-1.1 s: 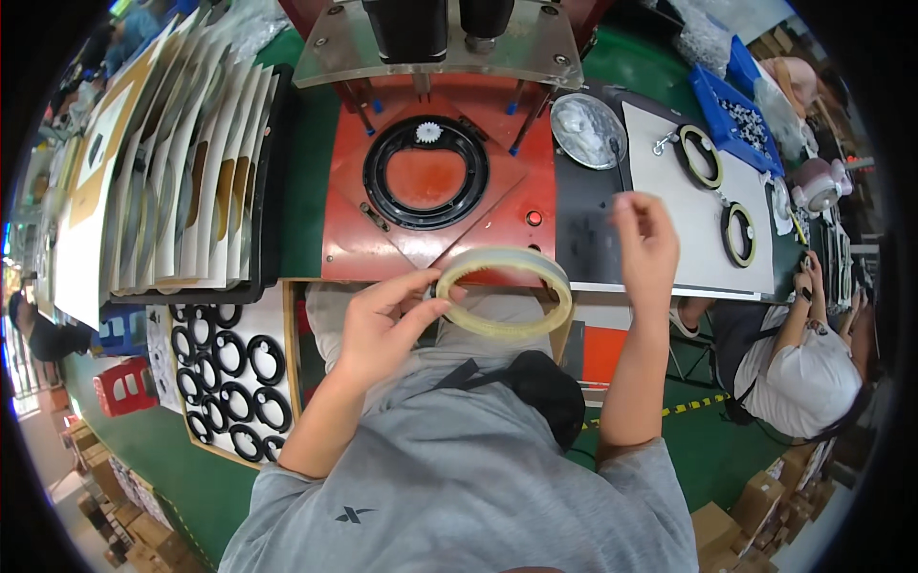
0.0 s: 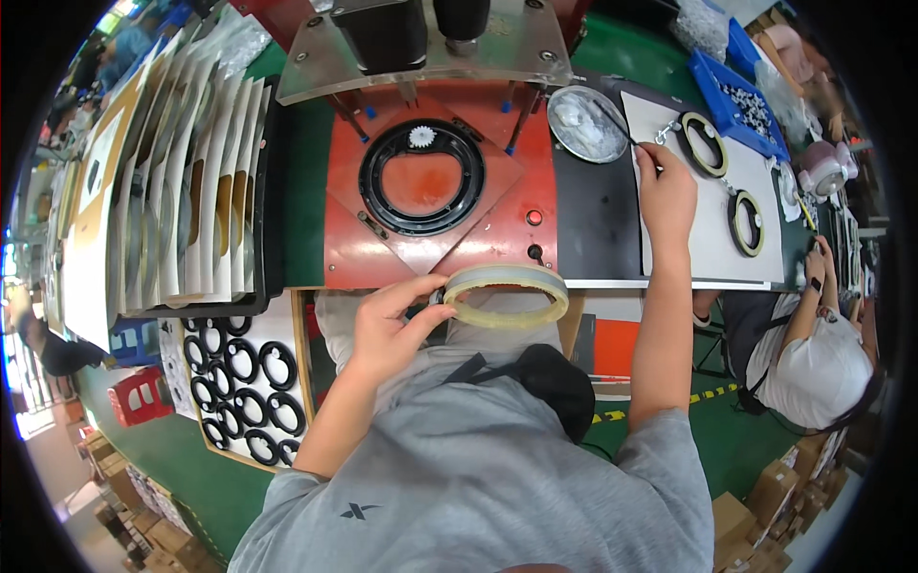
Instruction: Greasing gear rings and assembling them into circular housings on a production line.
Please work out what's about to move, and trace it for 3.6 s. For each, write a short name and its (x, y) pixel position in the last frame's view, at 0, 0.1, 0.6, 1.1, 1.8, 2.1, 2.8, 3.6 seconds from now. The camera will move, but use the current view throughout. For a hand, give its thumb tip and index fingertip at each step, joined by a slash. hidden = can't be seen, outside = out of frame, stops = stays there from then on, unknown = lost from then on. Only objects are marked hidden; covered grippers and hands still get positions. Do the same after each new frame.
cream gear ring with grey band: (506, 295) (504, 298) (512, 313) (508, 357) (494, 354) (506, 366) (463, 313) (453, 170)
black grease brush: (622, 129) (618, 136) (632, 223) (526, 276) (545, 295) (588, 373) (635, 157) (629, 190)
left hand: (449, 310)/(443, 281) (446, 313)/(442, 284) (422, 308)/(429, 266) (410, 338)/(411, 290) (395, 350)/(389, 300) (435, 366)/(454, 346) (389, 322)/(383, 285) (390, 188)/(371, 195)
right hand: (640, 149)/(642, 149) (637, 158)/(640, 159) (659, 252)/(637, 242) (595, 298)/(579, 273) (639, 330)/(626, 295) (691, 383)/(670, 351) (648, 194)/(650, 184) (416, 244)/(417, 213)

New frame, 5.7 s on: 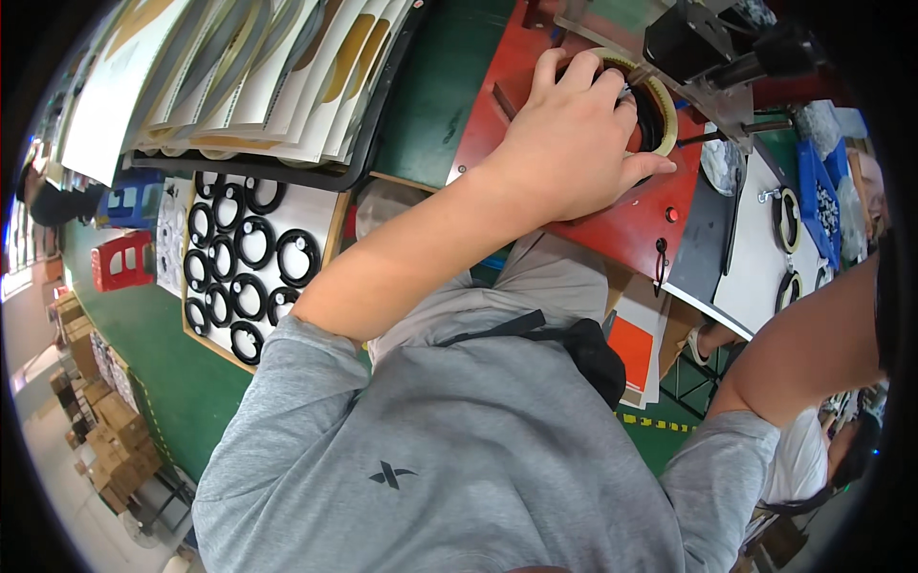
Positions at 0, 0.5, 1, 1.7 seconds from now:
left hand: (655, 168)/(626, 111) (647, 159)/(626, 110) (642, 153)/(625, 104) (475, 114)/(468, 94)

